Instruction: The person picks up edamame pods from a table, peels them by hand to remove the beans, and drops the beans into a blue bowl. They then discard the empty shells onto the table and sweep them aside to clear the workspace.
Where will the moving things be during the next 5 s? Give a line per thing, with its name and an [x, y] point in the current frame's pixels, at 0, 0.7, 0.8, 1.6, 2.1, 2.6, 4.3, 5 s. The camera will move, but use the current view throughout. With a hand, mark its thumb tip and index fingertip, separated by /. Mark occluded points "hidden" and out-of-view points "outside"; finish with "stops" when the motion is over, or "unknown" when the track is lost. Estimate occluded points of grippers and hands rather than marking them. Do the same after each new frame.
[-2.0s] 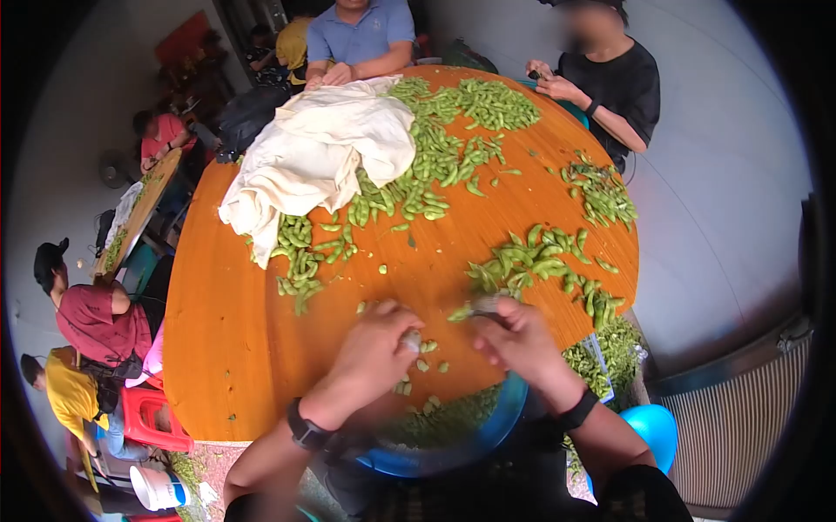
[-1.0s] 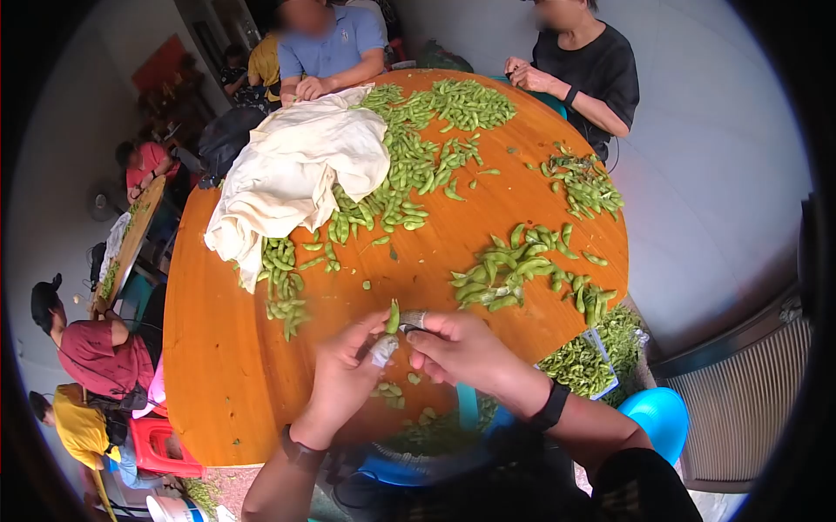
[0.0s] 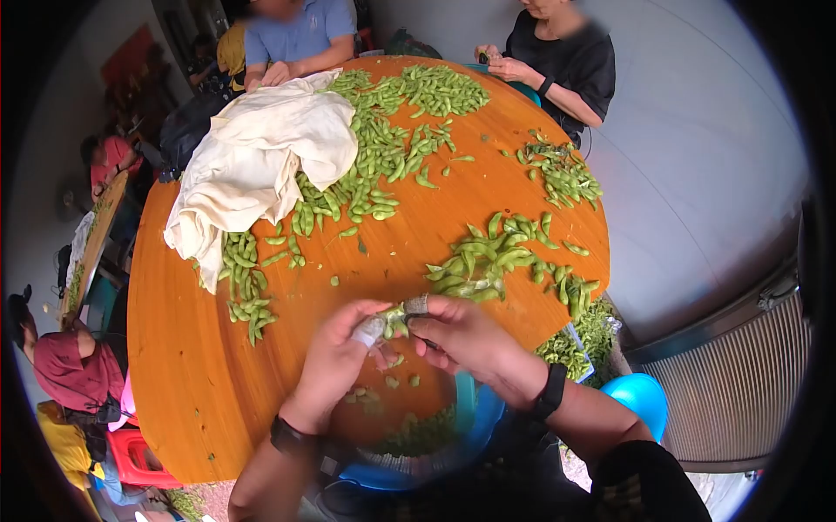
small dark peeling tool: [415, 320] [418, 320] [456, 297] [495, 280] [446, 301] [419, 319] [397, 321] [410, 309]
green edamame pod: [395, 320] [392, 322] [435, 293] [451, 268] hidden hidden hidden hidden
green edamame pod: hidden hidden hidden [340, 274] [382, 289] [401, 312] [378, 320] [390, 304]
left hand: [380, 327]/[389, 306] [373, 339]/[386, 314] [360, 347]/[375, 331] [313, 299]/[325, 275] [362, 312]/[376, 286] [393, 335]/[403, 296] unknown
right hand: [412, 321]/[404, 330] [415, 329]/[400, 329] [454, 301]/[439, 297] [494, 286]/[489, 298] [452, 313]/[433, 308] [418, 325]/[413, 342] [398, 326]/[388, 336] [409, 316]/[395, 313]

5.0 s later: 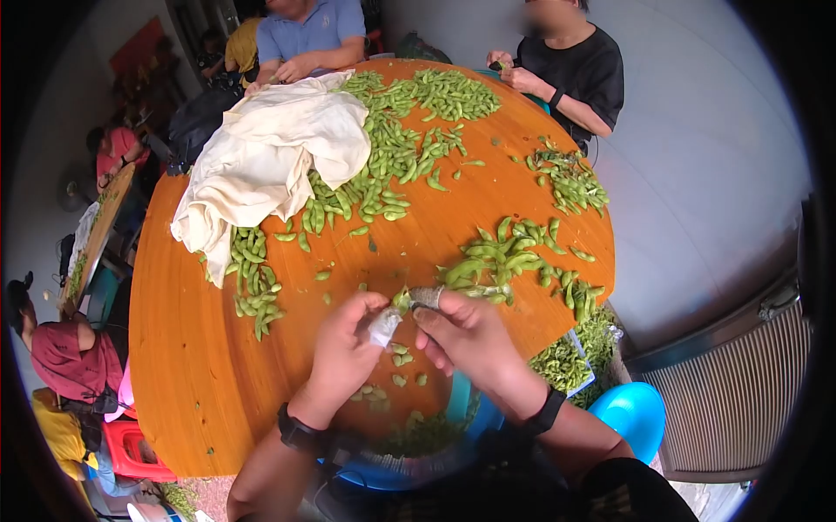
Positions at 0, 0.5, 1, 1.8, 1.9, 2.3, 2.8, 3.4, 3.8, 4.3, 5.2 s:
small dark peeling tool: [422, 308] [413, 320] [419, 305] [425, 328] [427, 331] [430, 324] [520, 287] [421, 303] [416, 313] stops
green edamame pod: [401, 303] [388, 315] [401, 303] [393, 313] [394, 315] [396, 308] [473, 256] [463, 233] stops
small green edamame pod: [323, 275] [323, 275] [323, 275] [323, 275] [323, 275] [323, 275] [323, 275] [381, 300] [401, 312] [400, 312] [401, 304]
left hand: [389, 325]/[388, 303] [377, 323]/[386, 308] [374, 321]/[384, 310] [391, 322]/[392, 315] [392, 325]/[393, 318] [374, 319]/[381, 312] [349, 333]/[357, 317] [376, 307]/[386, 284] [388, 323]/[401, 297] [387, 322]/[396, 296] [380, 323]/[392, 298]
right hand: [420, 315]/[407, 311] [409, 325]/[397, 327] [416, 308]/[404, 311] [420, 316]/[407, 318] [421, 317]/[407, 320] [426, 314]/[412, 316] [514, 267]/[503, 271] [437, 308]/[416, 301] [417, 318]/[405, 328] [413, 312]/[404, 320] [414, 311]/[402, 315]

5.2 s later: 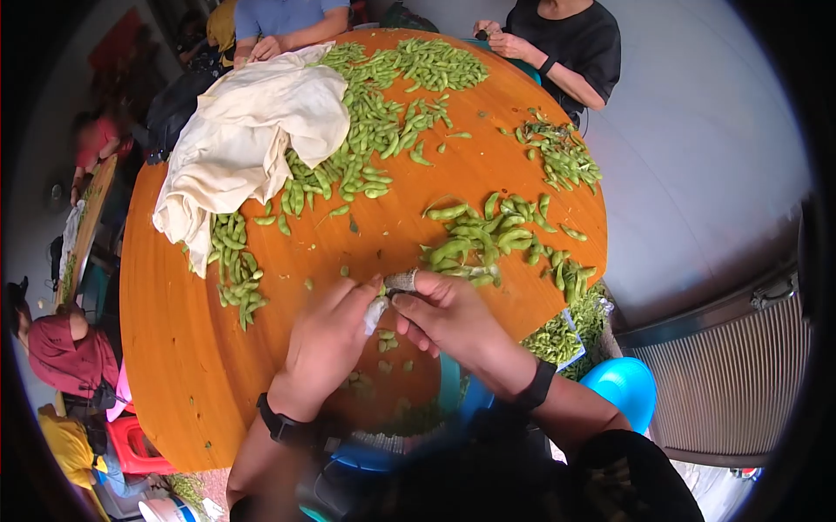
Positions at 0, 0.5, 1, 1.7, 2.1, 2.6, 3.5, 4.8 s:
small dark peeling tool: [396, 295] [395, 311] [412, 305] [409, 313] [408, 317] [474, 259] [408, 293] [398, 303]
small green edamame pod: [383, 290] [377, 303] [390, 304] [388, 309] [388, 312] hidden hidden hidden
green edamame pod: [264, 219] [264, 219] [264, 219] [264, 219] [264, 219] [264, 219] [388, 292] [372, 285]
left hand: [362, 310]/[373, 285] [358, 304]/[363, 293] [361, 316]/[375, 294] [382, 317]/[389, 285] [388, 323]/[396, 294] [286, 275]/[291, 261] [381, 309]/[392, 267] [351, 291]/[372, 275]
right hand: [396, 299]/[384, 303] [391, 319]/[377, 317] [410, 312]/[397, 311] [409, 318]/[396, 321] [406, 324]/[394, 321] [476, 267]/[458, 261] [407, 301]/[399, 311] [390, 293]/[378, 290]

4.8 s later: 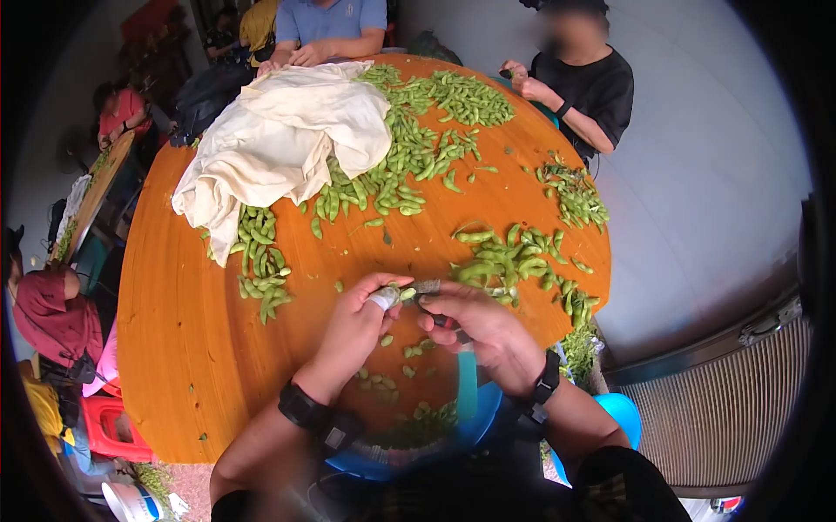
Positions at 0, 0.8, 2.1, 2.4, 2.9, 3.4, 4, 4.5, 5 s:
small dark peeling tool: [432, 311] [417, 291] [423, 313] [450, 313] [461, 311] [481, 309] [512, 294] [453, 297] [434, 309]
green edamame pod: [404, 294] [392, 289] [396, 304] [420, 306] [438, 308] [452, 310] [492, 285] hidden hidden
green edamame pod: [374, 222] [374, 222] [374, 222] [374, 222] [374, 222] [374, 222] [391, 264] [408, 303] [418, 316]
left hand: [389, 295]/[410, 282] [390, 298]/[399, 280] [394, 308]/[400, 308] [406, 318]/[413, 309] [424, 326]/[428, 306] [425, 325]/[432, 311] [385, 210]/[390, 202] [408, 311]/[428, 273] [407, 331]/[418, 290]
right hand: [427, 300]/[415, 297] [411, 295]/[400, 301] [423, 304]/[410, 302] [448, 310]/[435, 303] [460, 315]/[447, 316] [481, 315]/[468, 312] [512, 300]/[498, 298] [457, 303]/[448, 314] [436, 317]/[424, 320]

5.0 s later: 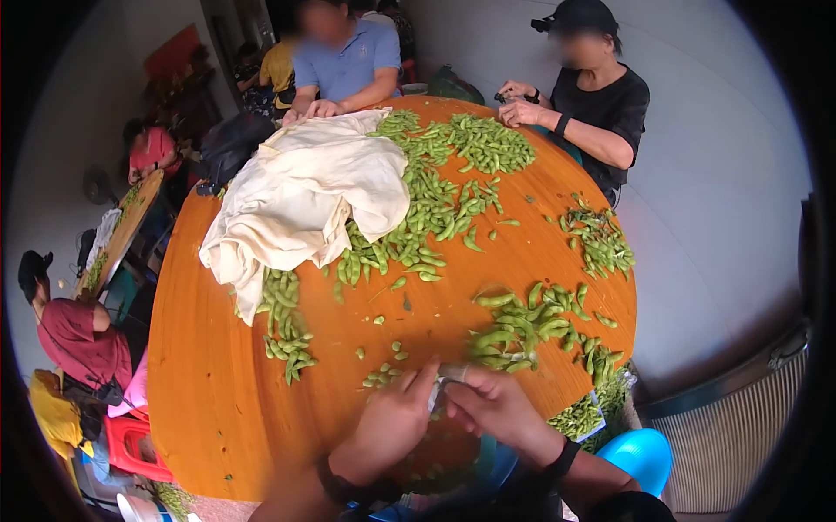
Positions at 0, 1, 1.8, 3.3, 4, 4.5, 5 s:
small dark peeling tool: [448, 381] [451, 375] hidden [476, 386] [457, 385] [463, 384] [479, 387]
green edamame pod: [438, 380] [431, 369] [458, 378] hidden hidden hidden hidden
green edamame pod: [398, 282] [398, 282] hidden [431, 365] [439, 375] [438, 371] [441, 381]
left hand: [423, 399]/[433, 362] [420, 385]/[432, 361] [396, 292]/[393, 279] [433, 366]/[436, 356] [423, 395]/[446, 359] [428, 386]/[447, 363] [427, 393]/[436, 379]
right hand: [450, 389]/[438, 391] [451, 379]/[438, 372] [507, 385]/[496, 372] [476, 396]/[462, 394] [458, 393]/[445, 398] [461, 379]/[449, 386] [476, 394]/[466, 390]

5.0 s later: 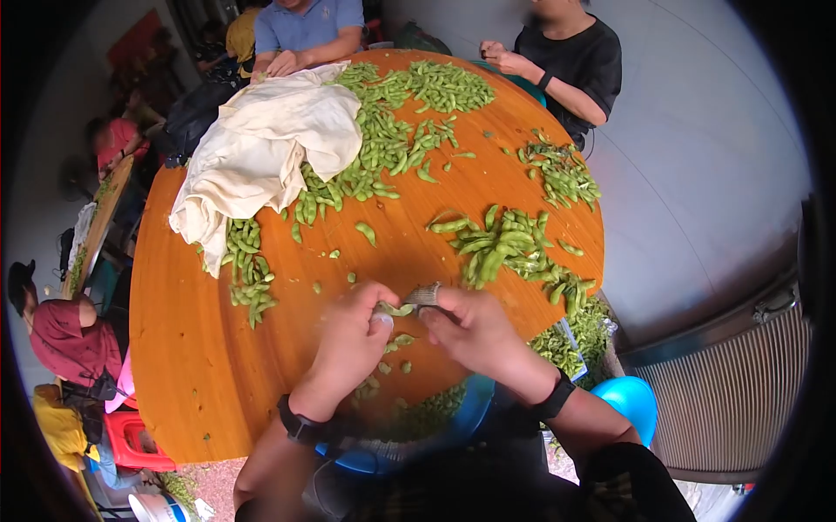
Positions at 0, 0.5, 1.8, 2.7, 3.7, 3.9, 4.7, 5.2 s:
small dark peeling tool: [431, 309] hidden [417, 309] [421, 301] [399, 305] [398, 308] [417, 312] [406, 302]
green edamame pod: [397, 309] [415, 307] [444, 268] stops
green edamame pod: [366, 232] [371, 234] [403, 302] [391, 302] [384, 300] stops
left hand: [380, 320]/[388, 304] [361, 241]/[371, 226] [386, 323]/[399, 292] [379, 311]/[386, 292] [378, 318]/[384, 273] [376, 324]/[386, 277] [379, 315]/[396, 289] [360, 302]/[380, 292]
right hand: [428, 316]/[418, 313] [460, 323]/[450, 309] [416, 312]/[405, 319] [420, 312]/[410, 303] [403, 316]/[396, 318] [400, 317]/[394, 321] [406, 299]/[399, 311] [407, 304]/[394, 304]

